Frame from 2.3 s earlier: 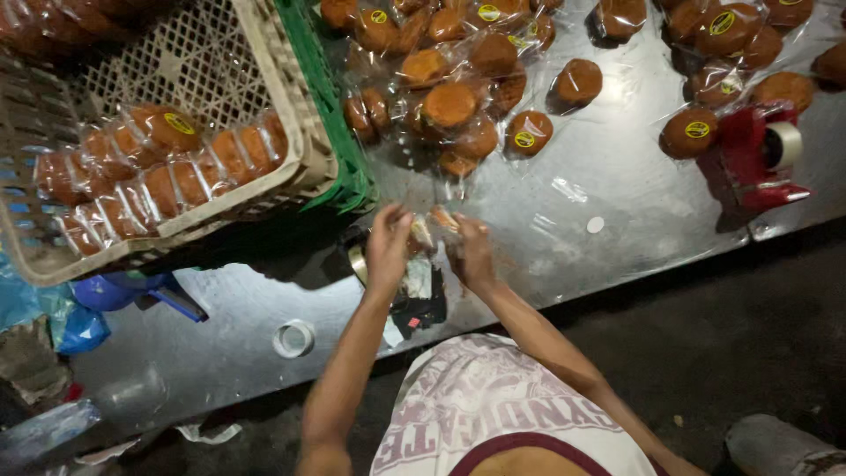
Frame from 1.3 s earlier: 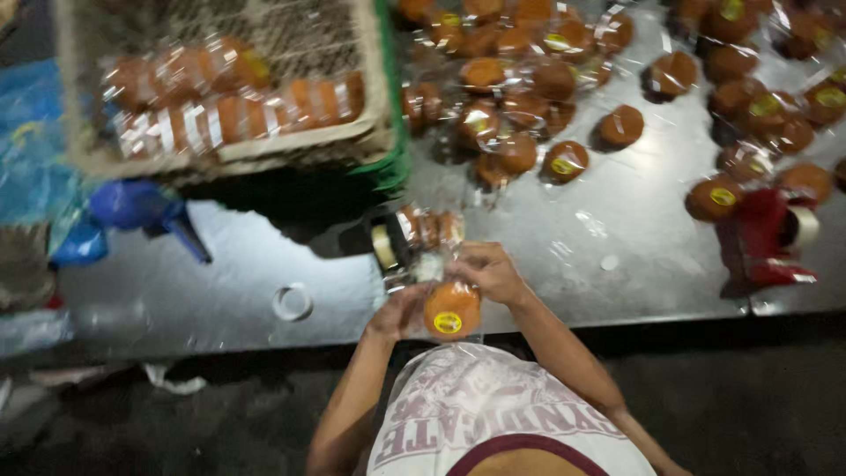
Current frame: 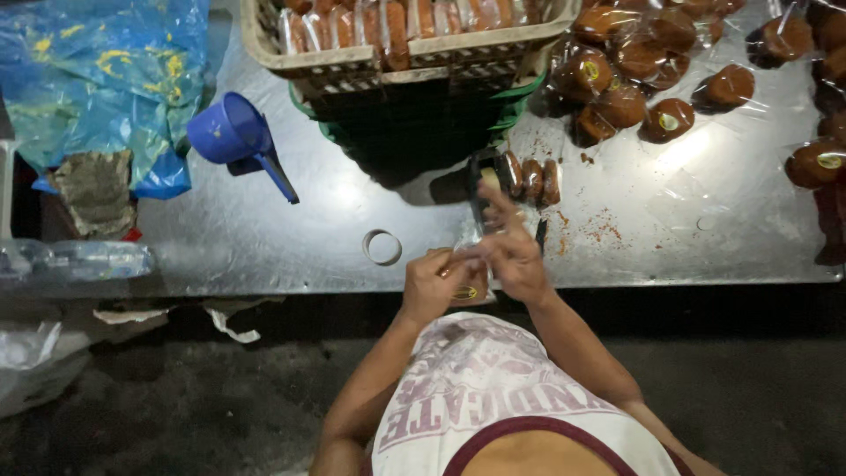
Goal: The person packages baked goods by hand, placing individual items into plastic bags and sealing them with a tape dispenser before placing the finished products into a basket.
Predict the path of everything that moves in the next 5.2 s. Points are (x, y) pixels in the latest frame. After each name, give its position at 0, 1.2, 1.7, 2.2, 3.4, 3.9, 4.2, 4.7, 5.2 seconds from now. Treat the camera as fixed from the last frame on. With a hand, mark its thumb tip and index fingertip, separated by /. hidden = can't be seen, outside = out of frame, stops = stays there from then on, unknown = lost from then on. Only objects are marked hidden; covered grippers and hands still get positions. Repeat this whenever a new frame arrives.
plastic-wrapped round bun: (468, 280) (466, 279) (465, 270) (485, 256) hidden hidden (558, 170) stops
plastic-wrapped round bun: (595, 123) (595, 123) (595, 123) (595, 123) (570, 132) (580, 177) (536, 204) (474, 244) (442, 250)
left hand: (469, 266)/(472, 253) (459, 279)/(466, 262) (463, 270)/(467, 254) (486, 264)/(484, 238) (594, 152)/(572, 112) (572, 169)/(566, 166) (506, 178)/(522, 158) (434, 210)/(453, 204) (412, 223)/(385, 203)
right hand: (483, 251)/(466, 250) (463, 292)/(479, 261) (506, 237)/(508, 247) (518, 269)/(524, 279) (529, 210)/(545, 182) (592, 214)/(640, 183) (535, 202)/(545, 184) (481, 185)/(484, 194) (441, 231)/(431, 236)

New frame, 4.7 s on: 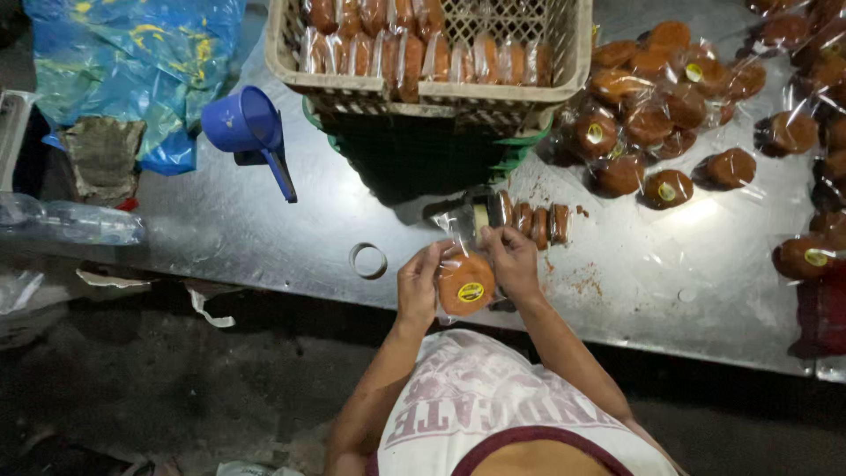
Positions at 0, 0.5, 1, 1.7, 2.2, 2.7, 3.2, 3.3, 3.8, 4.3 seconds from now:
plastic-wrapped round bun: (465, 284) (426, 289) (405, 308) (413, 300) (438, 287) (453, 279) (481, 262) (488, 260) (553, 298) (525, 288)
left hand: (433, 248)/(451, 244) (408, 260)/(388, 237) (413, 284)/(415, 288) (425, 285)/(414, 271) (421, 284)/(443, 278) (445, 287)/(454, 265) (477, 274)/(477, 244) (485, 275)/(482, 243) (544, 327)/(555, 300) (512, 295)/(514, 274)
right hand: (481, 231)/(482, 240) (435, 269)/(426, 271) (418, 280)/(422, 271) (426, 306)/(425, 283) (493, 280)/(508, 281) (479, 294)/(482, 301) (508, 282)/(513, 284) (519, 281)/(526, 284) (543, 300)/(568, 301) (530, 317)/(530, 285)

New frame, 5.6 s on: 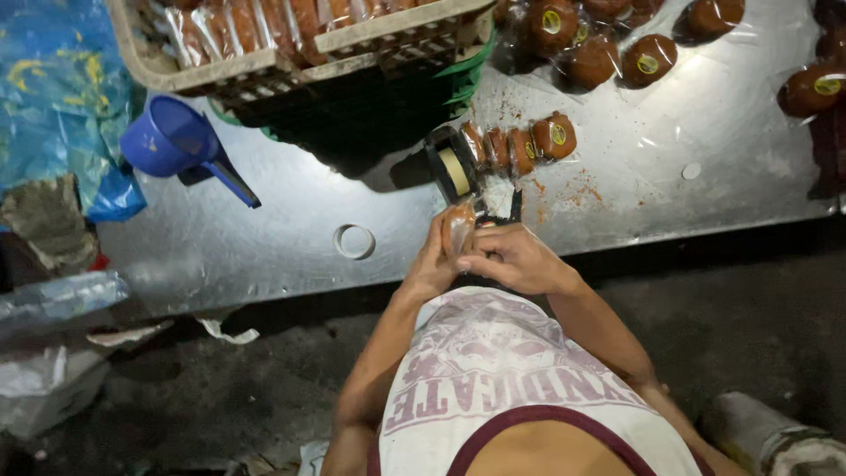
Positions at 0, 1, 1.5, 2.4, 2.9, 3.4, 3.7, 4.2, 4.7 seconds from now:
plastic-wrapped round bun: (459, 230) (539, 157) (544, 150) (539, 146) (552, 141) (589, 144) stops
plastic-wrapped round bun: (588, 61) (588, 61) (588, 61) (559, 73) (554, 94) (570, 218) (570, 218) (532, 245) (449, 236)
plastic-wrapped round bun: (550, 24) (550, 24) (550, 24) (550, 24) (520, 65) (497, 82) stops
left hand: (472, 257)/(451, 211) (523, 197)/(518, 182) (630, 101)/(623, 75) (552, 106)/(562, 46) (543, 80)/(547, 74) (551, 162)/(539, 132) (508, 234)/(497, 212) (498, 233)/(492, 214) (477, 236)/(445, 194)
right hand: (467, 259)/(485, 259) (516, 186)/(538, 158) (509, 194)/(508, 156) (519, 162)/(541, 120) (542, 166)/(575, 129) (546, 147)/(551, 131) (528, 198)/(555, 161) (520, 243)/(534, 215) (530, 234)/(473, 207)

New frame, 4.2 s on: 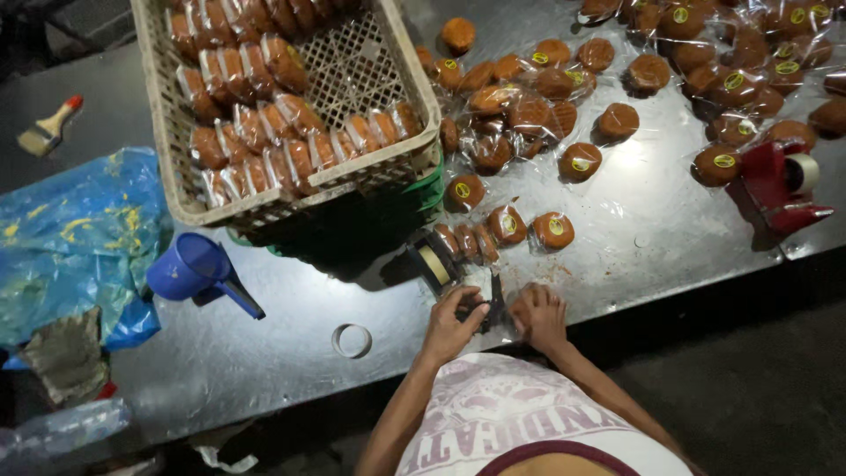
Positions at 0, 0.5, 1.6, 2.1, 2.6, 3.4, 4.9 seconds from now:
plastic-wrapped round bun: (521, 317) (436, 305) (430, 320) (458, 311) (456, 315) (447, 330) (526, 250)
left hand: (486, 310)/(478, 293) (467, 313)/(432, 279) (411, 299)/(429, 294) (464, 299)/(459, 291) (446, 293)/(446, 298) (442, 330)/(444, 315) (516, 258)/(506, 216)
right hand: (513, 321)/(520, 293) (512, 303)/(460, 289) (436, 307)/(447, 270) (462, 275)/(457, 268) (460, 286)/(465, 290) (450, 278)/(458, 281) (532, 276)/(549, 234)

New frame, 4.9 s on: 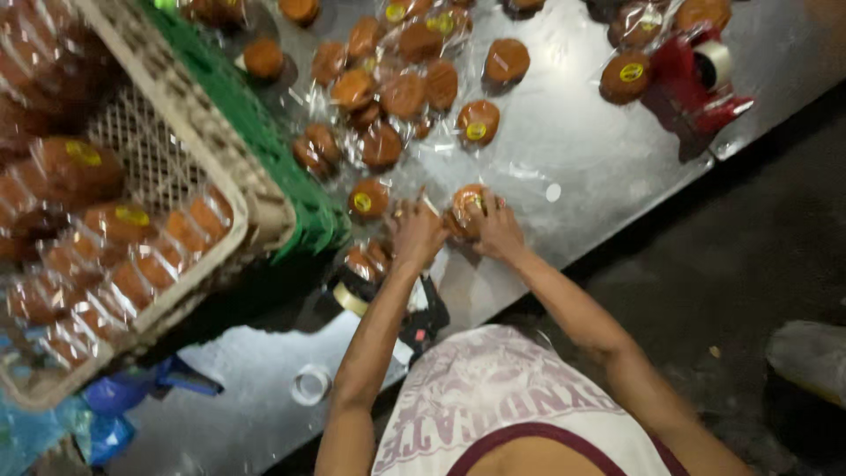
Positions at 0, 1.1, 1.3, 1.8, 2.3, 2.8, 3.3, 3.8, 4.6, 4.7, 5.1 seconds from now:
plastic-wrapped round bun: (471, 208) (438, 194) (432, 191) stops
plastic-wrapped round bun: (451, 222) (417, 199) (410, 194) stops
plastic-wrapped round bun: (477, 123) (496, 178) (461, 243) (330, 354) (274, 413) (290, 417) (309, 390) (345, 372) (337, 346) (333, 337) (365, 298)
left hand: (445, 232)/(422, 191) (492, 212)/(484, 162) (473, 254)/(452, 212) (336, 316)/(344, 303) (275, 367)/(290, 342) (328, 363)/(326, 356) (317, 349)/(320, 356) (361, 353)/(375, 337) (355, 339)/(344, 315) (354, 336)/(342, 312) (413, 302)/(384, 270)
right hand: (469, 243)/(471, 196) (501, 222)/(510, 206) (474, 217)/(475, 215) (337, 291)/(350, 292) (314, 355)/(314, 339) (319, 337)/(320, 326) (339, 334)/(354, 336) (377, 356)/(379, 327) (384, 306)/(395, 305) (397, 305)/(408, 302) (398, 306)/(412, 297)

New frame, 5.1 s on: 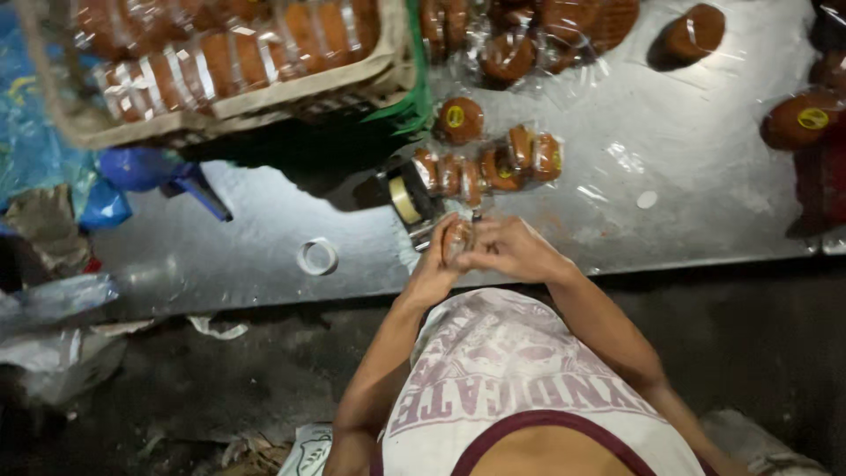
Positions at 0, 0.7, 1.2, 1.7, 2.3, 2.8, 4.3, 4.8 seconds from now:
plastic-wrapped round bun: (469, 181) (469, 181) (478, 176) (486, 172) (463, 192) hidden hidden hidden
plastic-wrapped round bun: (500, 167) (500, 167) (488, 167) (507, 164) (480, 183) hidden hidden hidden
plastic-wrapped round bun: (546, 156) (546, 156) (547, 157) (548, 158) (523, 184) hidden hidden hidden
plastic-wrapped round bun: (520, 148) (520, 148) (516, 148) (529, 158) (503, 182) hidden hidden hidden
plastic-wrapped round bun: (455, 241) (546, 154) hidden hidden (540, 161) hidden hidden hidden
plastic-wrapped round bun: (459, 120) (459, 120) (459, 120) (459, 120) (459, 120) (459, 120) (507, 220) (632, 279)
left hand: (473, 259)/(456, 215) (467, 202)/(438, 188) (489, 191)/(445, 161) (497, 179)/(487, 155) (504, 193)/(483, 158) outside (512, 219)/(507, 204) (595, 249)/(577, 216)
right hand: (466, 259)/(481, 255) (528, 160)/(549, 133) (500, 170)/(538, 116) (519, 176)/(565, 123) (508, 198)/(555, 136) outside (515, 240)/(543, 190) (678, 302)/(659, 301)

